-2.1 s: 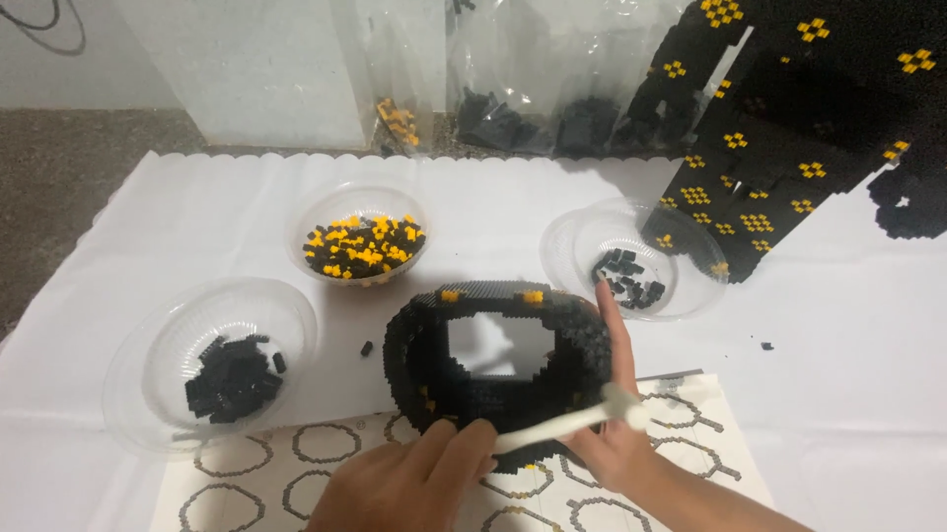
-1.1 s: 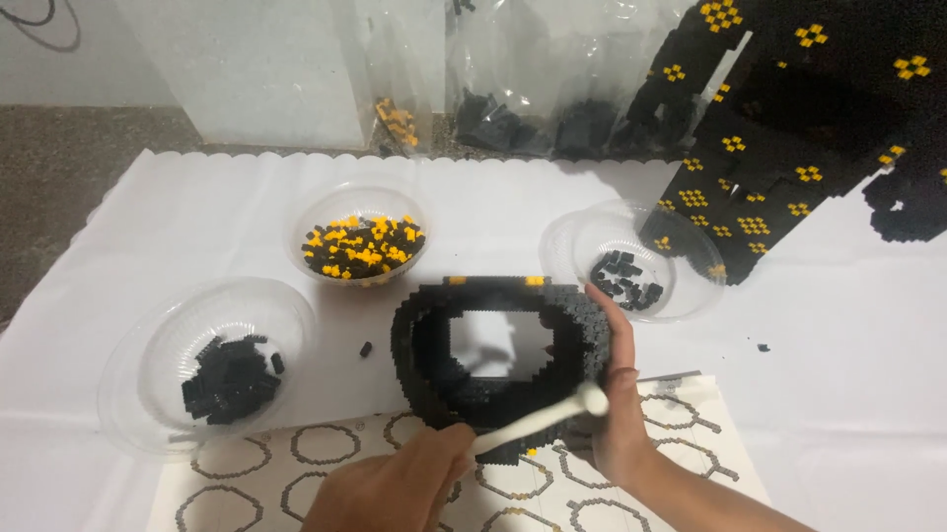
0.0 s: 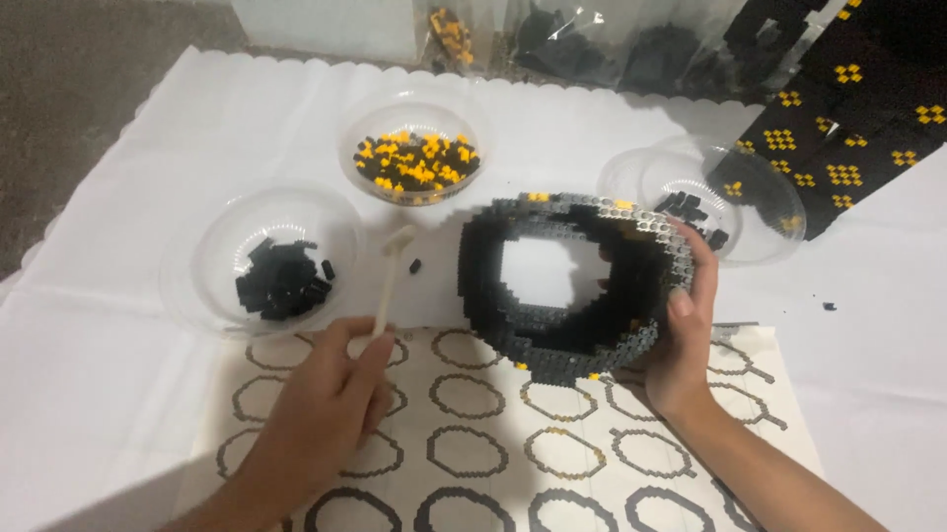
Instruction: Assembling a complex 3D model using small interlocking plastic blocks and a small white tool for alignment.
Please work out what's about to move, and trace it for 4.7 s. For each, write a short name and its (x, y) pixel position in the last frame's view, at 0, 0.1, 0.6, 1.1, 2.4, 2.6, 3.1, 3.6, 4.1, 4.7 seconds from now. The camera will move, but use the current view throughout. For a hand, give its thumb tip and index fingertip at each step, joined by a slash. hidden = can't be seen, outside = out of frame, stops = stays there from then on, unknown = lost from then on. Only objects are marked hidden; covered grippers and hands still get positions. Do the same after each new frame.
black and yellow hollow block model: (574, 288) (572, 288) (576, 287) (588, 290) (575, 285) (574, 284) (605, 290) (614, 288) (615, 289) (623, 292)
small white plastic mallet: (388, 290) (395, 297) (410, 302) (390, 303) stops
left hand: (389, 338)/(399, 345) (392, 326)/(402, 322) (388, 326)/(366, 289) (429, 189)/(449, 168) (467, 223)/(505, 215) stops
right hand: (671, 298)/(670, 227) (670, 298)/(668, 224) (687, 286)/(673, 217) (695, 277)/(679, 229) (756, 232)/(729, 224) (737, 232)/(723, 231) (729, 236)/(698, 212) (714, 241)/(695, 219) (723, 234)/(697, 216) (721, 219)/(718, 237)

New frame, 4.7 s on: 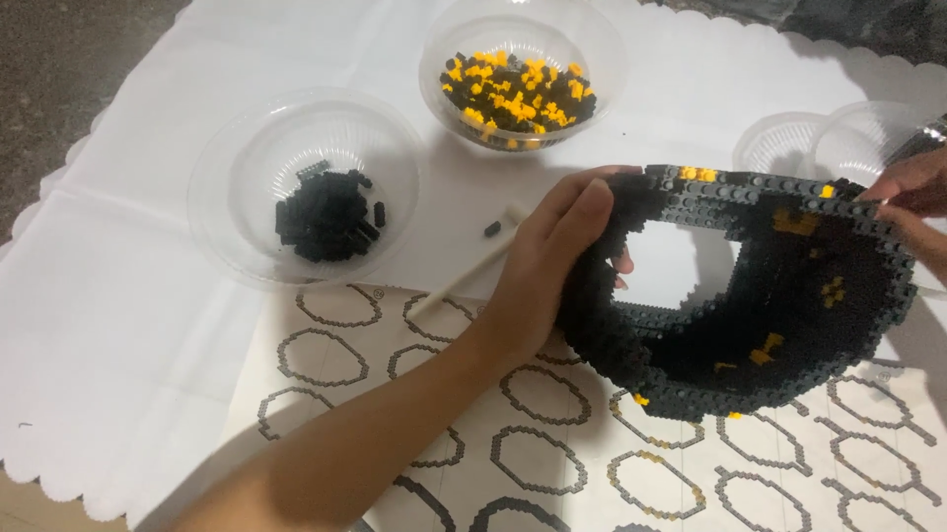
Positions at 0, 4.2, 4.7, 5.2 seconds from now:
black and yellow hollow block model: (734, 291) (707, 287) (707, 283) (724, 288)
left hand: (601, 192)/(638, 182) (578, 178)/(595, 213) (577, 176)/(604, 201) (583, 181)/(619, 181)

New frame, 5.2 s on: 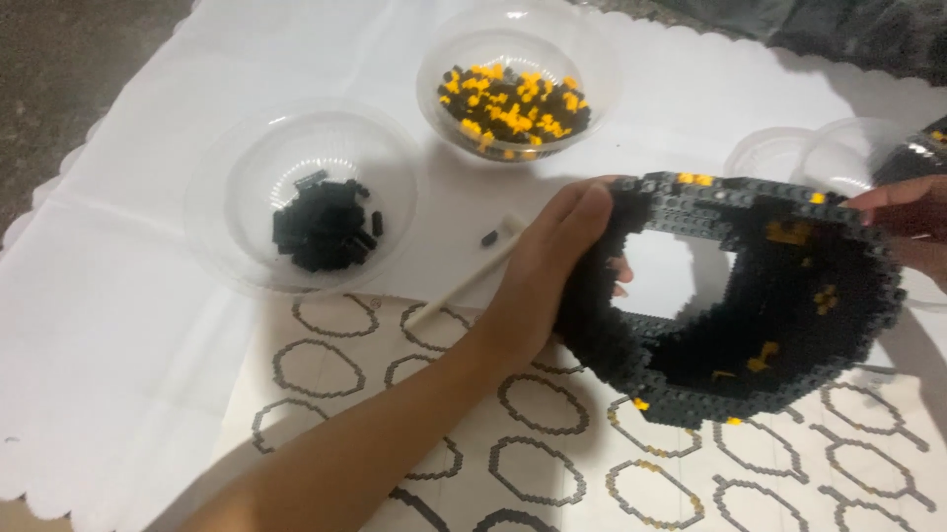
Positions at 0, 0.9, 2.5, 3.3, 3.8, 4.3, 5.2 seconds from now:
right hand: (864, 240)/(846, 212) (914, 195)/(930, 160) outside/(912, 325) (667, 402)/(669, 401) (660, 398)/(688, 376) (661, 397)/(687, 384) (659, 399)/(686, 392)

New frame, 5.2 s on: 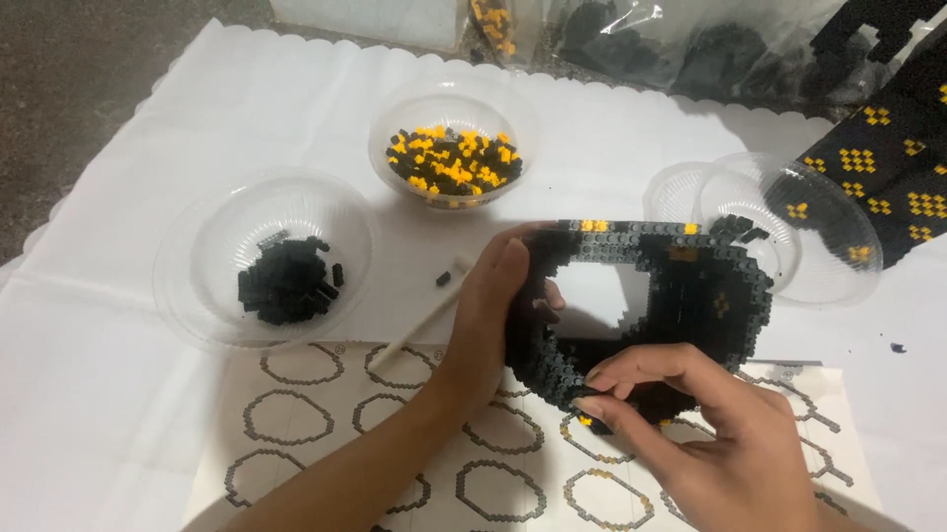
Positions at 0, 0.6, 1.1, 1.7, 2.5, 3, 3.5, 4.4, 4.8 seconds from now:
black and yellow hollow block model: (638, 322) (641, 325) (636, 323) (638, 323) (639, 327) (639, 329) (644, 326) (680, 310) (679, 306)
small white plastic mallet: (417, 324) (417, 324) (417, 324) (417, 324) (417, 324) (417, 324) (417, 324) (467, 334) (576, 290)
left hand: (517, 245)/(557, 232) (519, 247)/(562, 237) (516, 244)/(559, 237) (519, 247)/(556, 238) (520, 248)/(561, 234) (525, 244)/(569, 233) (516, 237)/(563, 227) (527, 232)/(531, 236) (505, 212)/(518, 253)
right hand: (587, 404)/(607, 394) (588, 403)/(604, 392) (583, 401)/(574, 340) (580, 404)/(559, 345) (721, 382)/(731, 302) (785, 310)/(748, 229) (757, 335)/(685, 256) (795, 314)/(709, 270) (793, 309)/(713, 270)

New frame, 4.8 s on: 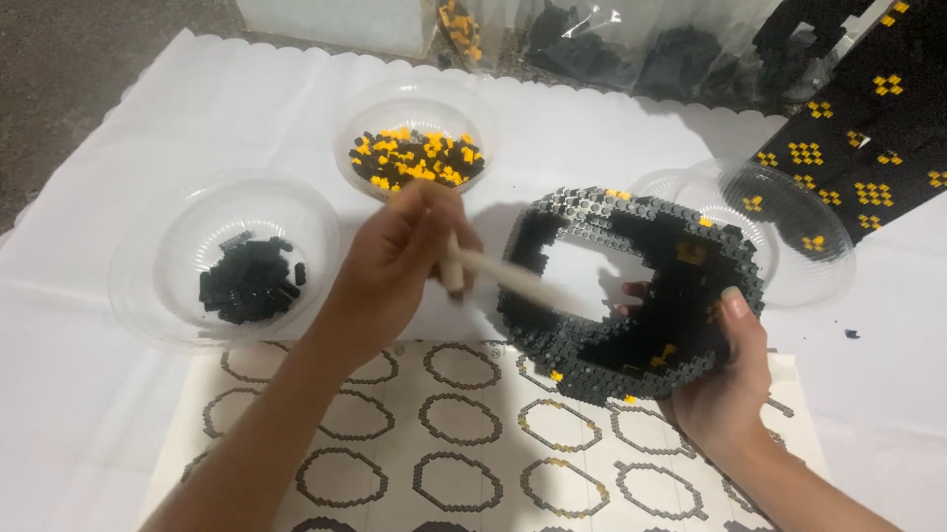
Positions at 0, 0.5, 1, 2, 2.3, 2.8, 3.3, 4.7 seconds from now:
small white plastic mallet: (511, 276) (474, 305) (486, 302) (453, 286) (486, 310) (482, 292) (517, 317) (504, 354)
left hand: (442, 203)/(461, 244) (449, 209)/(437, 234) (466, 223)/(441, 238) (433, 189)/(411, 221) (467, 218)/(443, 231) (465, 240)/(474, 196) (509, 321)/(539, 309) (510, 372)/(510, 357)
right hand: (730, 293)/(662, 260) (726, 298)/(658, 266) (723, 305)/(661, 272) (721, 308)/(657, 274) (718, 312)/(661, 275) (719, 305)/(658, 269) (722, 299)/(655, 263) (723, 300)/(680, 256)

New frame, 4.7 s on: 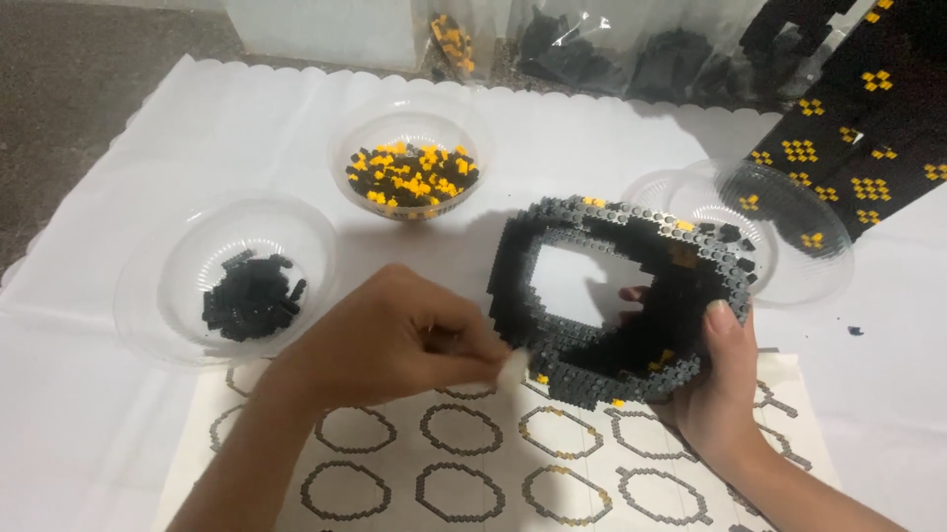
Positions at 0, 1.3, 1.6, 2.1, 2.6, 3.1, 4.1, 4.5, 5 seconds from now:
black and yellow hollow block model: (618, 301) (629, 316) (628, 319) (627, 318) (623, 328) (626, 347) (621, 323) stops
small white plastic mallet: (500, 364) (472, 248) (471, 245) (460, 226) (498, 274) (585, 352) (451, 228) (469, 253) (461, 346)
left hand: (505, 382)/(505, 367) (480, 258)/(483, 240) (477, 256)/(481, 240) (462, 252)/(478, 228) (493, 276)/(501, 245) (541, 377)/(608, 355) (452, 236)/(452, 215) (466, 276)/(478, 264) (454, 355)/(468, 354)
right hand: (716, 304)/(675, 260) (737, 298)/(659, 267) (735, 300)/(657, 269) (734, 303)/(658, 272) (733, 336)/(691, 263) (722, 361)/(702, 265) (733, 317)/(659, 277) stops

